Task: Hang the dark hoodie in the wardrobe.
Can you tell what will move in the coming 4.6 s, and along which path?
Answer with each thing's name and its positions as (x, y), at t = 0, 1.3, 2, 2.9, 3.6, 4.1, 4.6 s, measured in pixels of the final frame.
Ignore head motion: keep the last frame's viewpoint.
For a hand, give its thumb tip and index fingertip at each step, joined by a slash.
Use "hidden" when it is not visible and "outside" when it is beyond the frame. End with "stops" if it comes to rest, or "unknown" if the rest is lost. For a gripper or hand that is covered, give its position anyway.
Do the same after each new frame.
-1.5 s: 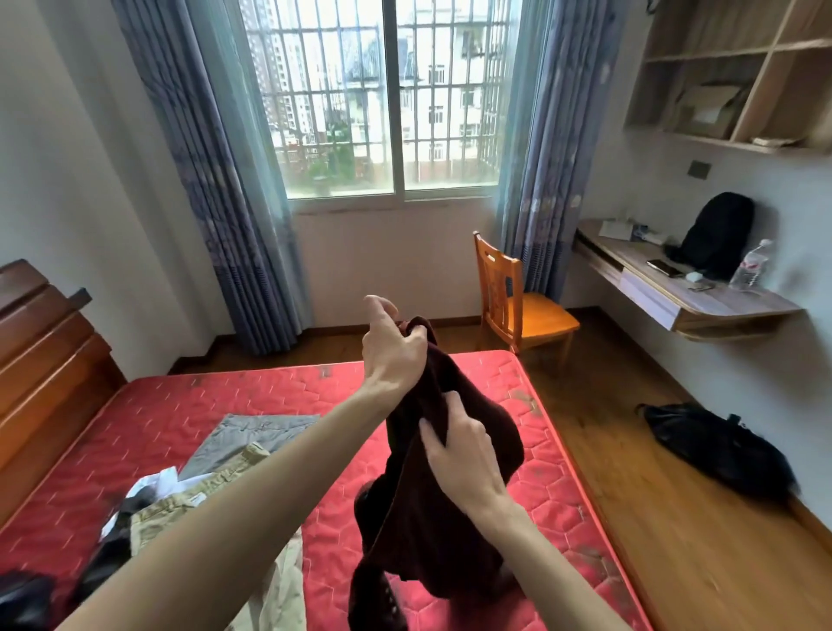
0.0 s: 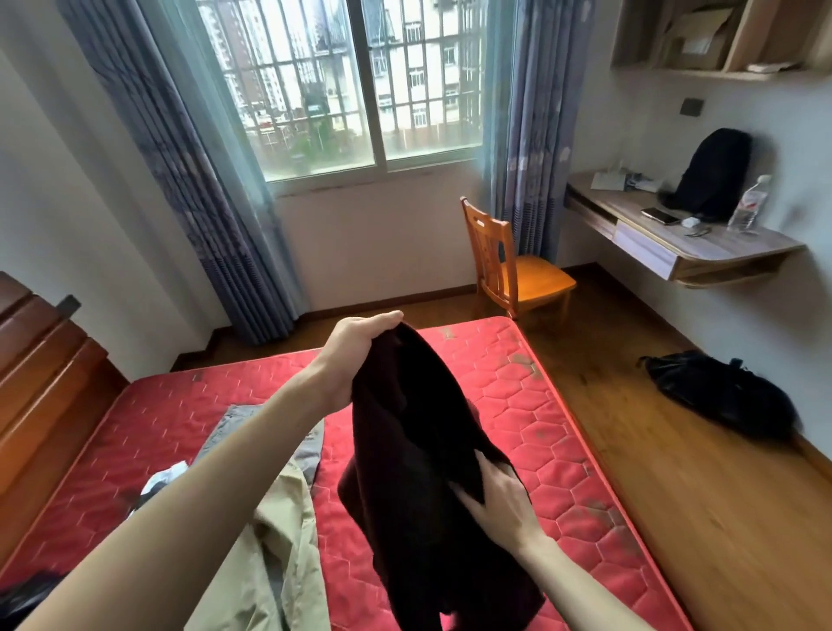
dark maroon hooded jacket: (429, 494) (485, 452) (510, 476) (488, 499) outside hidden hidden
left hand: (403, 317)/(410, 338) (413, 326)/(407, 299) (444, 348)/(446, 329) (440, 335)/(425, 326) outside unknown
right hand: (455, 481)/(469, 448) (457, 334)/(447, 328) (552, 368)/(554, 342) (665, 352)/(657, 327) unknown

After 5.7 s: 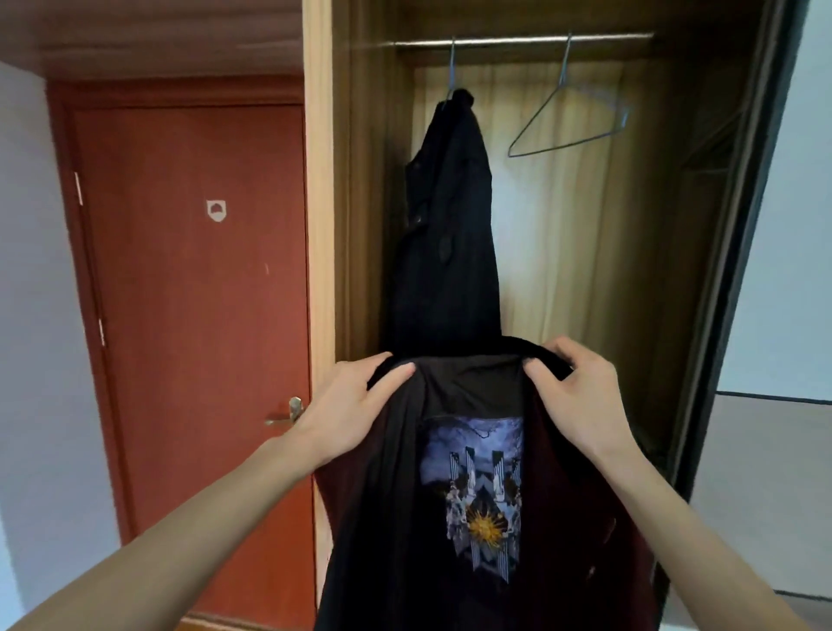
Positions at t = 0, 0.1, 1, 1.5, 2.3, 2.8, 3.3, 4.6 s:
dark maroon hooded jacket: (481, 520) (505, 473) (516, 295) (514, 298) (502, 305) (508, 346) (496, 400) (428, 545)
blue wire hanger: (567, 114) (567, 114) (567, 114) (567, 114) (558, 110) (556, 193) (603, 254) (523, 474)
left hand: (408, 360)/(399, 371) (431, 313)/(424, 338) (513, 144)/(496, 177) (512, 155)/(490, 180) (496, 173)/(477, 193) (503, 200)/(479, 219) (487, 227)/(455, 249) (506, 417)/(492, 409)
right hand: (529, 360)/(540, 374) (548, 325)/(558, 338) (584, 87)/(619, 63) (572, 87)/(577, 102) (582, 95)/(568, 106) (572, 156)/(558, 187) (622, 225)/(610, 243) (523, 420)/(508, 443)

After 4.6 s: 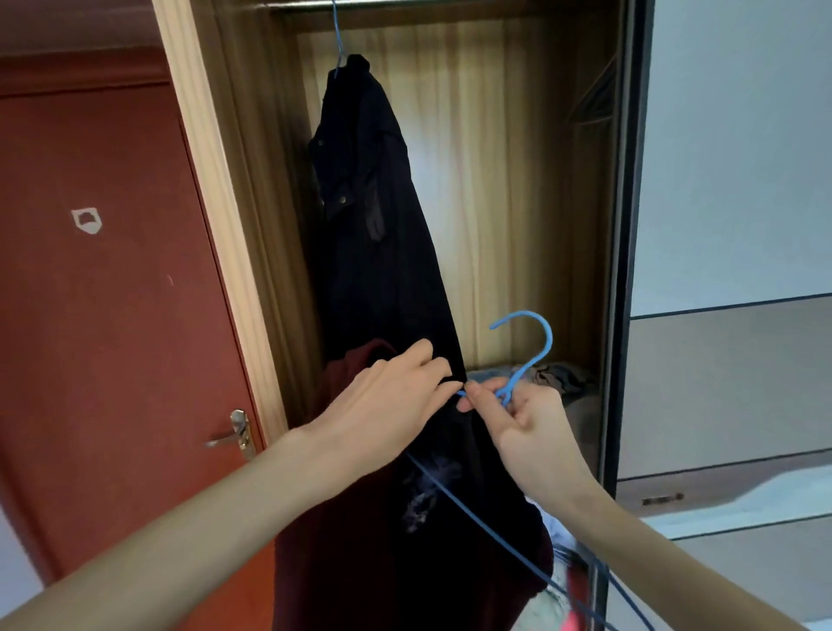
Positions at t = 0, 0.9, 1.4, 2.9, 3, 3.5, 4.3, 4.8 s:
dark maroon hooded jacket: (410, 527) (452, 596) (437, 602) (488, 604) (492, 610) outside outside outside
blue wire hanger: (487, 436) (502, 461) (471, 453) (479, 434) (484, 438) (505, 505) (510, 548) (536, 530)
left hand: (460, 384)/(445, 380) (463, 427)/(436, 436) (427, 424)/(399, 436) (438, 426)/(412, 419) (406, 429)/(394, 437) (399, 484)/(395, 500) (453, 566)/(438, 530) (452, 594)/(452, 577)
right hand: (476, 384)/(466, 409) (540, 494)/(521, 473) (536, 546)/(529, 501) (531, 426)/(525, 404) (543, 427)/(529, 411) (558, 504)/(572, 504) (574, 549)/(585, 538) (587, 528)/(594, 523)

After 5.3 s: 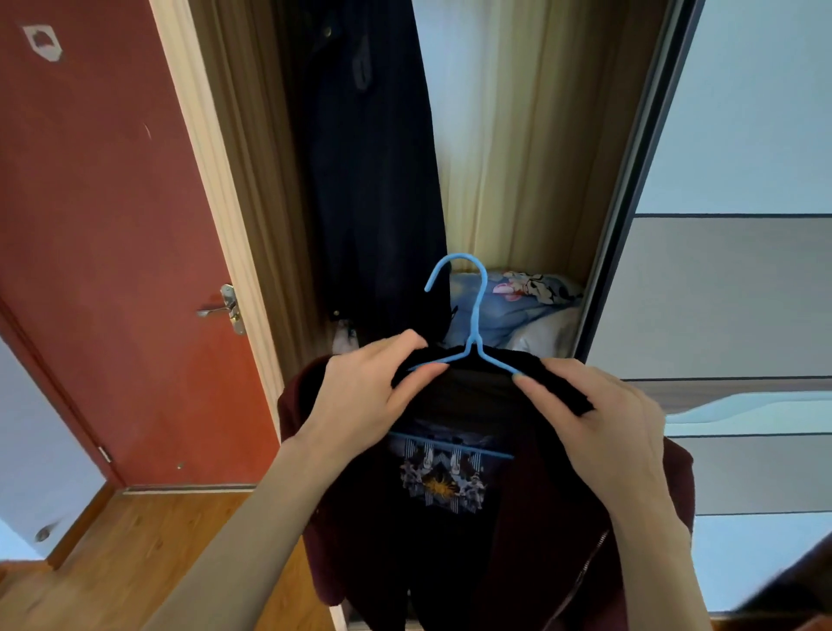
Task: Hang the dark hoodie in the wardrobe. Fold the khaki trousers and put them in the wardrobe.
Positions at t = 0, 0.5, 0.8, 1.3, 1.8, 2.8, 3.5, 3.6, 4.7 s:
dark maroon hooded jacket: (468, 514) (506, 420) (573, 304) (592, 132) (551, 44) outside (479, 22) (483, 27) (509, 61)
blue wire hanger: (468, 375) (570, 245) (663, 76) outside outside outside outside outside outside
left hand: (439, 359)/(422, 345) (503, 246)/(471, 239) (568, 102)/(520, 116) outside outside outside outside outside (520, 128)/(514, 80)
right hand: (525, 374)/(535, 372) (592, 288)/(601, 263) (683, 137)/(688, 123) outside outside outside outside outside (623, 132)/(684, 62)

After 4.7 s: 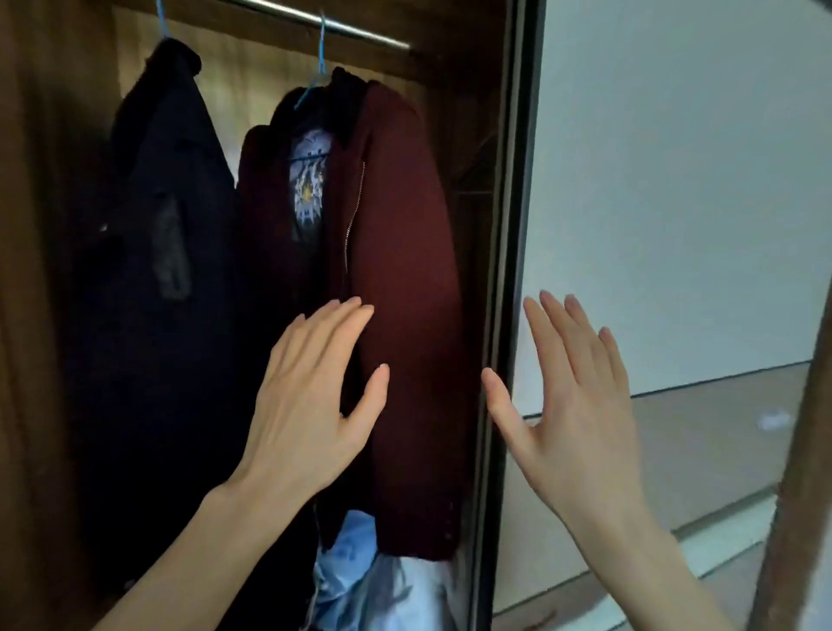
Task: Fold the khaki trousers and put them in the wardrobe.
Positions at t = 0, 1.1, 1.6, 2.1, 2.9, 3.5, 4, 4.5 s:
left hand: (381, 366)/(366, 308) outside unknown

